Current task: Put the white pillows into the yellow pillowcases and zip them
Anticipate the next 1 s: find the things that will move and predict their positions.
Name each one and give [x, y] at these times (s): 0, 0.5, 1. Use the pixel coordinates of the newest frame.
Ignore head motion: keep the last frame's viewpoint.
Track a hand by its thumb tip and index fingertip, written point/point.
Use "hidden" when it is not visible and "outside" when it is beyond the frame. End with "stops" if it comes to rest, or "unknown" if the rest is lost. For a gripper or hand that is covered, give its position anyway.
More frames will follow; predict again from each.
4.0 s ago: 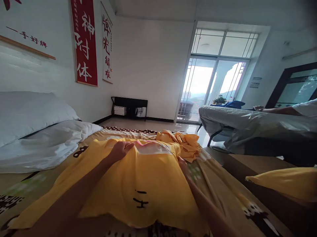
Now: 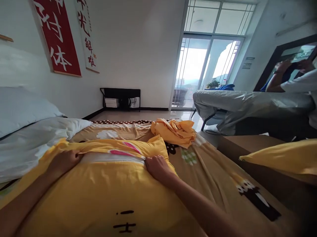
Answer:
white pillow in yellow rabbit-print pillowcase: [104, 186] [110, 181] [112, 170]
left hand: [84, 154]/[80, 160] [142, 156]/[150, 142] [152, 157]/[153, 146]
right hand: [147, 165]/[148, 168] [156, 134]/[159, 141] unknown

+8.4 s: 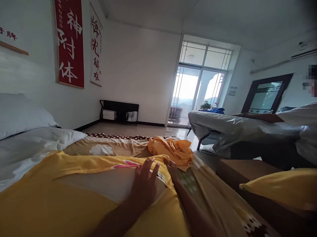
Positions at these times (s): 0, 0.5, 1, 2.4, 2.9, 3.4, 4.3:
white pillow in yellow rabbit-print pillowcase: [92, 196] [98, 195] [98, 196] [90, 196] [94, 192] [96, 195] [100, 183]
left hand: [154, 178]/[158, 169] [158, 193]/[155, 196] [154, 194]/[153, 196] [156, 197]/[152, 200] [155, 197]/[152, 201] [157, 196]/[152, 201] [148, 171]/[145, 172]

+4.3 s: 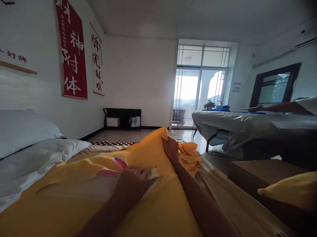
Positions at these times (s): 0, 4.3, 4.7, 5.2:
white pillow in yellow rabbit-print pillowcase: [102, 194] [92, 203] [93, 206] [97, 201]
left hand: [151, 179]/[147, 180] [182, 218]/[179, 215] [178, 217]/[185, 218] [185, 234]/[186, 230]
right hand: [164, 140]/[163, 143] outside outside outside

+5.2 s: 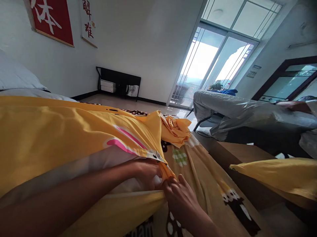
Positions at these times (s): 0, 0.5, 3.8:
white pillow in yellow rabbit-print pillowcase: [79, 155] [81, 155] [75, 167]
left hand: [161, 187]/[162, 185] [165, 182]/[159, 180] [150, 161]/[147, 167]
right hand: [169, 192]/[164, 188] [167, 191]/[160, 176] [179, 173]/[176, 160]

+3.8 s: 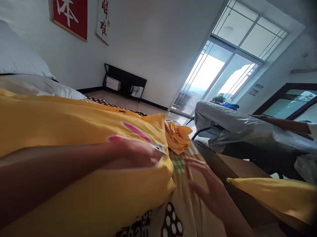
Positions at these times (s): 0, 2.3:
white pillow in yellow rabbit-print pillowcase: [84, 161] [94, 158]
left hand: [155, 165]/[152, 170] [81, 130]/[82, 130]
right hand: [184, 180]/[180, 167] [165, 148]/[164, 155]

